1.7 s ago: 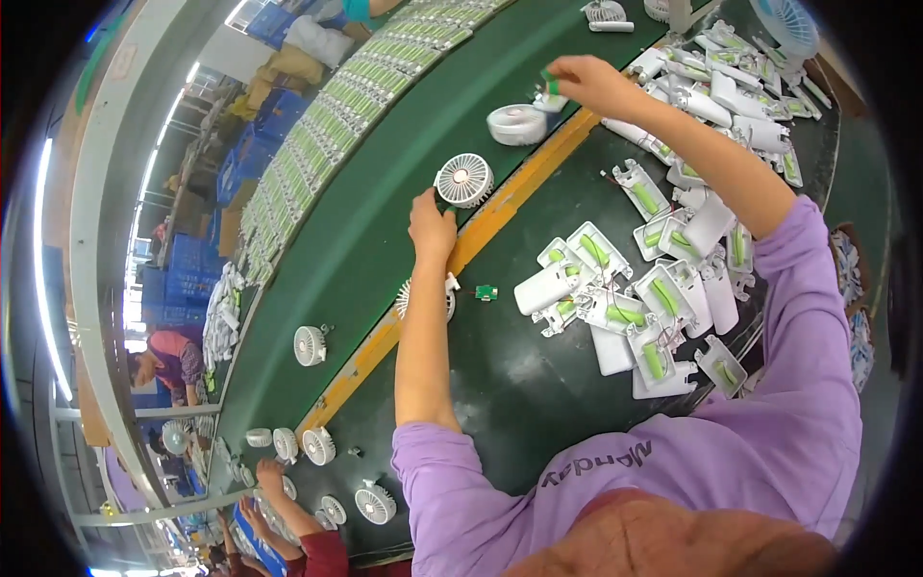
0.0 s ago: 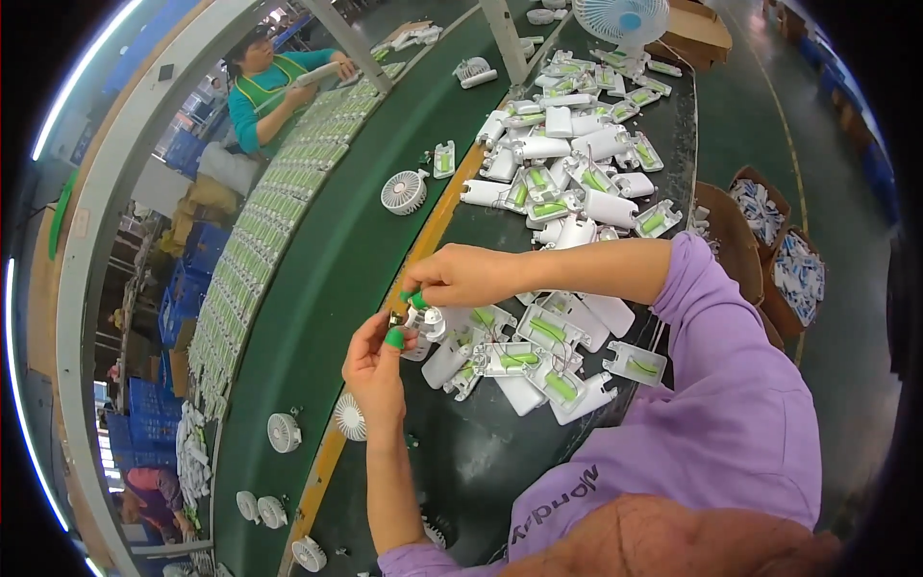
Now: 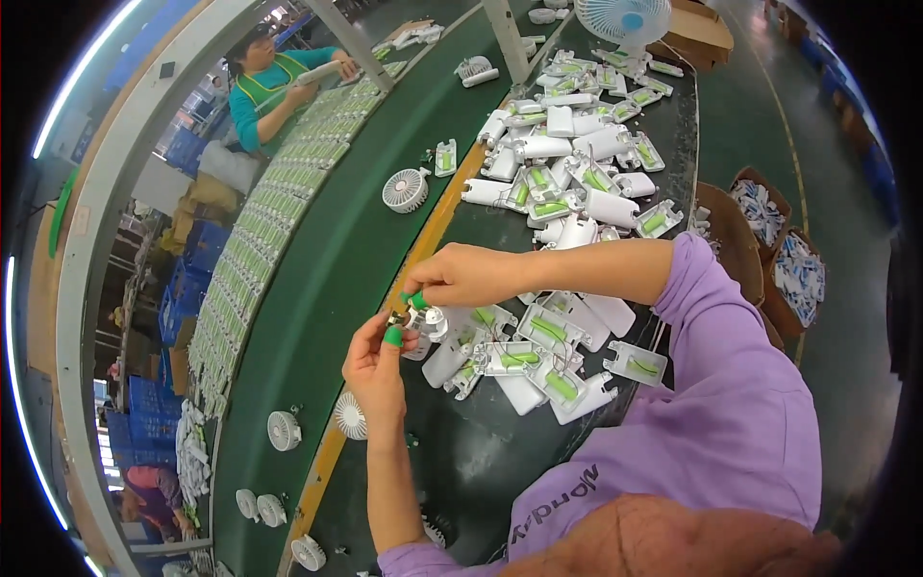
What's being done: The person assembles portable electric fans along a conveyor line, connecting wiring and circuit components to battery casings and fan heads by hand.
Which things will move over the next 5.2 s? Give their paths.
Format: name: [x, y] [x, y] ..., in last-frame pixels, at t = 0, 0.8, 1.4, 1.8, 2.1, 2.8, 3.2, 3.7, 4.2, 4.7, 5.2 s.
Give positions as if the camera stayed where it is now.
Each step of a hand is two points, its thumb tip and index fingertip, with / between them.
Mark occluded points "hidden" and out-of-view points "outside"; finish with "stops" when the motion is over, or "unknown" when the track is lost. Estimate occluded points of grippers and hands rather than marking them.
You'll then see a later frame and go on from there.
white round fan head: [417, 338] [373, 390] [359, 362] [365, 323] [364, 224] stops
white battery casing: [433, 322] [376, 368] [371, 377] [346, 287] [346, 242] stops
white round fan head: [284, 430] [284, 430] [284, 430] [284, 430] [284, 430] [294, 389] [304, 383] [312, 380] [326, 380] [343, 377] [353, 372]
white battery casing: [447, 361] [447, 361] [447, 361] [447, 361] [447, 361] [429, 290] [423, 298] [419, 326] [417, 347] [419, 355] [420, 360]
left hand: [395, 330]/[385, 310] [412, 334]/[409, 320] [420, 344]/[424, 334] [368, 331]/[356, 312] [334, 356]/[319, 347] [355, 358]/[352, 350] [378, 351]/[375, 341] [397, 343]/[393, 333] [401, 341]/[398, 330] [407, 347]/[409, 334] [417, 353]/[417, 343]
right hand: [428, 297]/[417, 295] [433, 311]/[432, 305] [437, 317]/[436, 310] [374, 225]/[377, 229] [406, 319]/[385, 305] [443, 267]/[424, 264] [462, 286]/[448, 287] [425, 302]/[415, 302] [421, 321]/[419, 322] [430, 321]/[427, 314] [430, 329]/[435, 322]

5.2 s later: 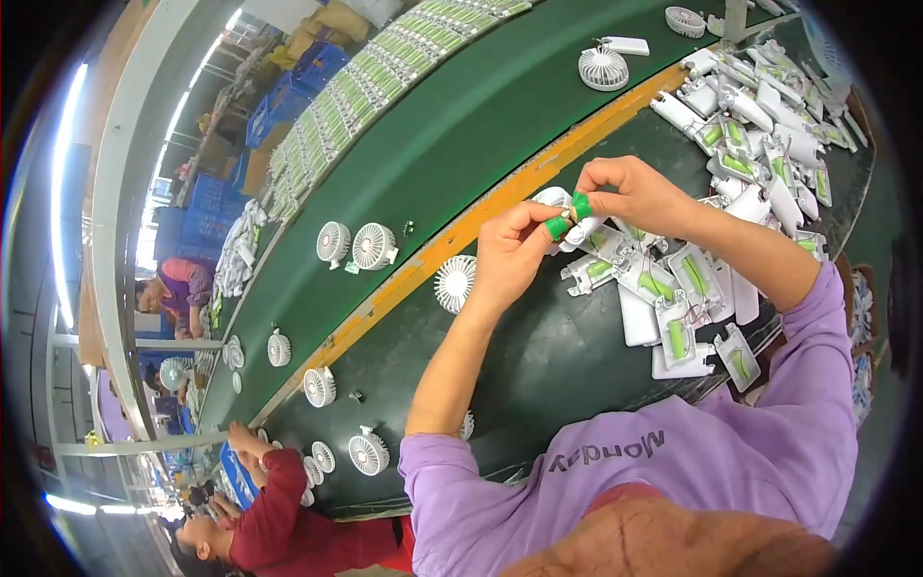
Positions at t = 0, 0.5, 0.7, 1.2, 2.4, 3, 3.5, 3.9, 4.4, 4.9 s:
white round fan head: [551, 202] [543, 204] [545, 206] [549, 200] [701, 28] stops
white battery casing: [580, 232] [583, 230] [583, 235] [585, 227] [643, 9] stops
white round fan head: [374, 245] [374, 245] [374, 245] [374, 245] [426, 193] [555, 192] [563, 194] [560, 196] [566, 208] [565, 221]
left hand: [559, 225]/[562, 215] [547, 226]/[553, 218] [551, 230]/[556, 221] [552, 225]/[561, 214] [464, 208]/[463, 198] [536, 210]/[534, 196] [548, 215]/[548, 204] [545, 215]/[546, 200] [554, 215]/[557, 200] [554, 218]/[560, 202]
right hand: [585, 208]/[591, 204] [579, 209]/[583, 205] [580, 212]/[585, 206] [586, 208]/[591, 197] [599, 235]/[582, 233] [580, 190]/[570, 188] [583, 191]/[580, 185] [579, 191]/[585, 199] [595, 210]/[588, 213] [593, 203]/[592, 203]

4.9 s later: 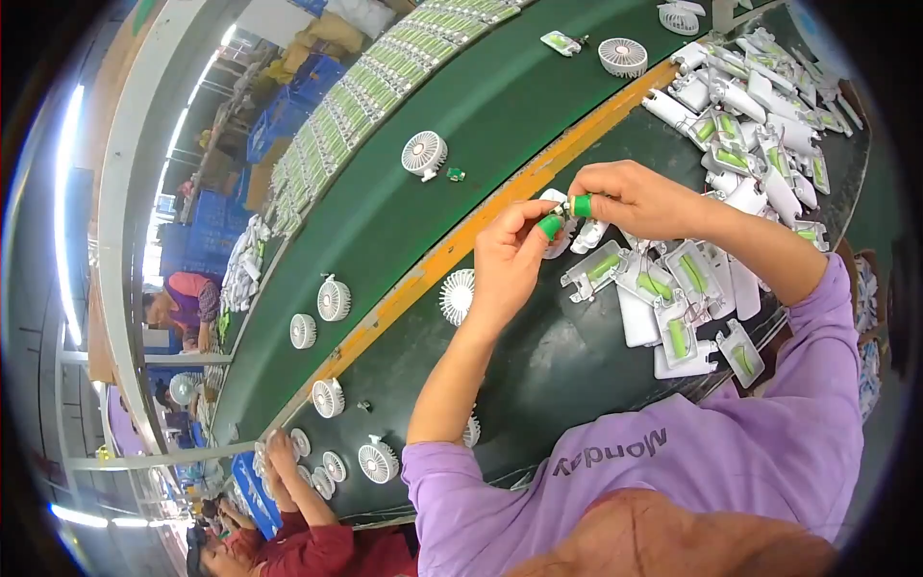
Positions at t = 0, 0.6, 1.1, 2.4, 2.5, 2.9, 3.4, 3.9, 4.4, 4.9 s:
white round fan head: [555, 228] [555, 237] [560, 222] [598, 52] stops
white battery casing: [590, 235] [590, 246] [588, 248] [648, 32] stops
white round fan head: [424, 153] [424, 153] [424, 153] [499, 132] [501, 143] [511, 172] [519, 182] [549, 189] [553, 200] [554, 196]
white battery casing: hidden hidden hidden [614, 164] [612, 170] [591, 178] [587, 215] [600, 217] stops
left hand: [549, 223]/[554, 207] [554, 229]/[559, 217] [558, 234]/[564, 223] [506, 179]/[503, 162] [508, 188]/[504, 172] [523, 208]/[514, 192] [535, 210]/[532, 197] [551, 213]/[550, 200] [555, 223]/[560, 211] [554, 221]/[560, 215]
right hand: [586, 207]/[587, 206] [586, 213]/[589, 213] [584, 219]/[591, 216] [620, 169]/[606, 162] [614, 170]/[601, 160] [582, 175]/[577, 166] [584, 178]/[570, 170] [582, 196]/[577, 198] [582, 203]/[585, 206] [581, 207]/[588, 205]

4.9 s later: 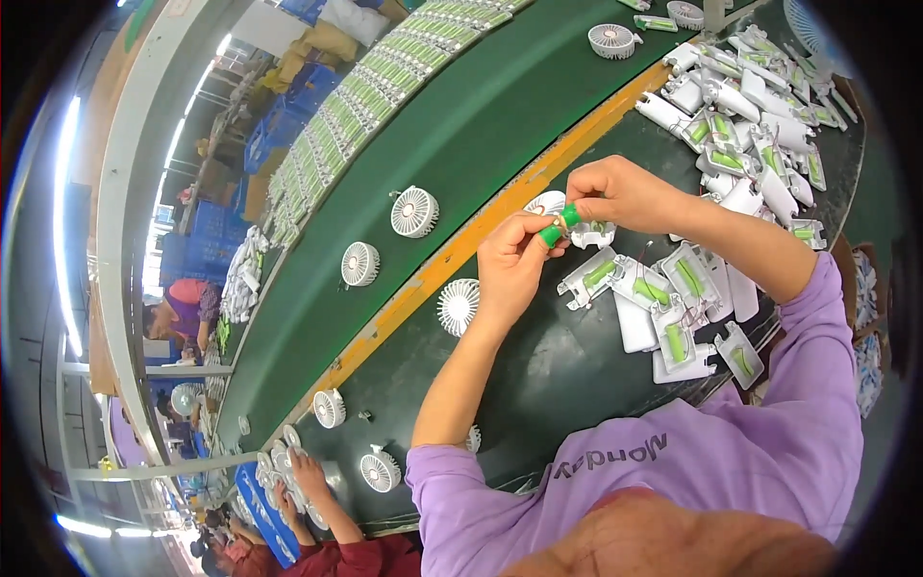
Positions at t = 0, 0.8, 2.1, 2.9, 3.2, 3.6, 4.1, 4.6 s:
white round fan head: [547, 208] [572, 88] stops
white battery casing: [593, 234] [600, 31] stops
white round fan head: [414, 212] [414, 212] [486, 211] [546, 249] [551, 250] [549, 249] [553, 247] [564, 254]
white battery casing: [643, 286] [643, 286] [610, 239] [619, 251] [611, 251] [595, 244] [617, 236] [608, 238]
left hand: [550, 230]/[556, 222] [442, 160]/[426, 147] [525, 218]/[521, 207] [548, 221]/[544, 210] [551, 223]/[547, 213] [553, 224]/[549, 214] [555, 224]/[552, 215] [562, 229]/[564, 216]
right hand: [576, 214]/[584, 211] [646, 257]/[635, 245] [584, 206]/[571, 202] [588, 215]/[581, 219] [595, 219]/[584, 215] [592, 213]/[581, 204] [589, 210]/[585, 213] [588, 214]/[594, 209]

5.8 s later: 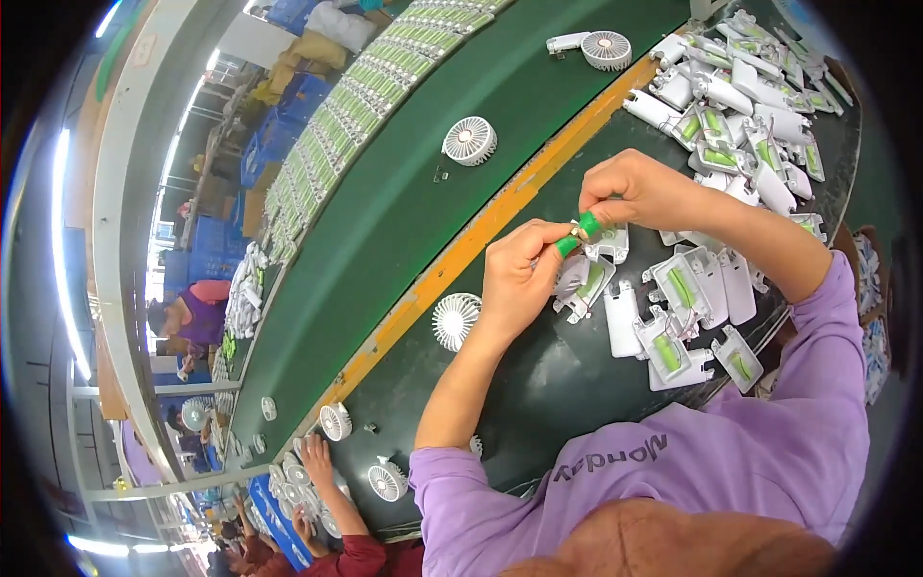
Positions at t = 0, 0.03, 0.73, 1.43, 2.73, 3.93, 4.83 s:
white round fan head: [571, 274] [573, 272] [553, 222] [574, 150] [546, 118] [572, 93] [572, 93]
white battery casing: [609, 242] [610, 241] [611, 234] [586, 126] [528, 92] [488, 112] [488, 112]
white round fan head: [469, 140] [469, 140] [469, 140] [469, 140] [471, 206] [471, 264] [477, 267]
white battery casing: [587, 288] [587, 288] [587, 288] [587, 288] [587, 288] [544, 276] [539, 289]
left hand: [561, 243]/[571, 234] [562, 244]/[573, 234] [572, 257]/[588, 240] [471, 148]/[468, 136] [448, 238]/[446, 215] [508, 283]/[498, 255] [514, 284]/[508, 255]
right hand: [594, 224]/[598, 218] [595, 226]/[600, 220] [606, 232]/[609, 223] [556, 105]/[569, 116] [540, 67]/[527, 48] [543, 255]/[529, 252] [540, 263]/[533, 261]

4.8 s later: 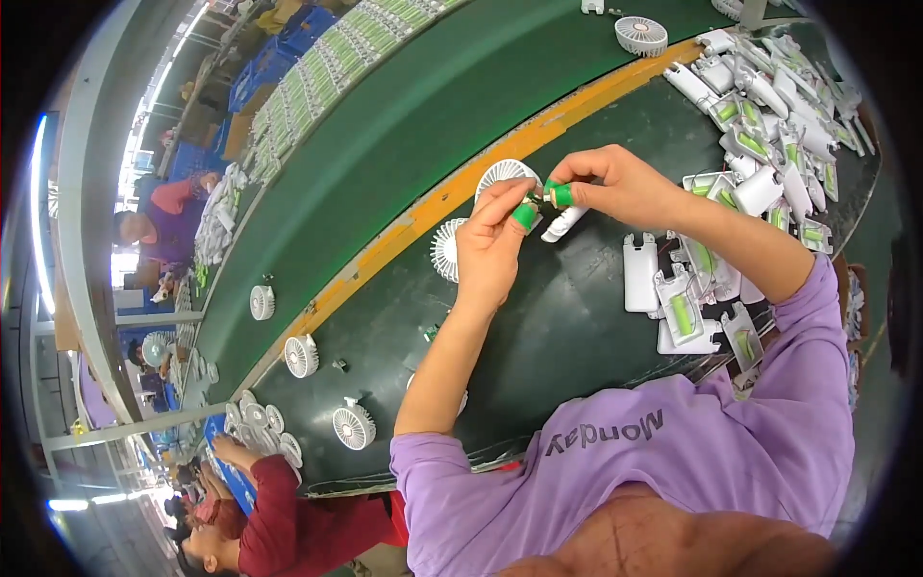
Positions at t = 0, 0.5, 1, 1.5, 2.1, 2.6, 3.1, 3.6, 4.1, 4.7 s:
white round fan head: [506, 183] [519, 193] [522, 193] [523, 199] [524, 199] [549, 211] [501, 44] [509, 56] [509, 56] hidden
white battery casing: [565, 222] [571, 227] [578, 233] [575, 234] [582, 238] [582, 174] [466, 63] [468, 72] stops
white round fan head: [450, 250] [450, 250] [450, 250] [450, 250] [450, 250] [450, 250] [450, 250] [463, 249] [446, 199] [443, 202]
bunch of white battery casings: [702, 268] [702, 268] [702, 268] [702, 268] [702, 268] [702, 268] [702, 268] [629, 186] [618, 183] [618, 183]
white battery casing: [741, 338] [741, 338] [741, 338] [741, 338] [741, 338] [741, 338] [734, 331] [668, 243] [644, 202] [647, 239]
left hand: [534, 215]/[533, 183] [536, 219]/[539, 202] [536, 219]/[541, 205] [548, 230]/[549, 216] [554, 232]/[556, 218] [526, 166]/[529, 161] [486, 92]/[474, 74] [463, 289]/[458, 222] [460, 244]/[438, 203] [490, 253]/[500, 232]
right hand: [568, 196]/[558, 195] [573, 199]/[570, 193] [580, 207]/[575, 201] [582, 204]/[584, 194] [585, 216]/[587, 209] [677, 183]/[670, 164] [728, 362]/[728, 317] [668, 227]/[649, 209] [666, 194]/[644, 176] [660, 220]/[644, 208]

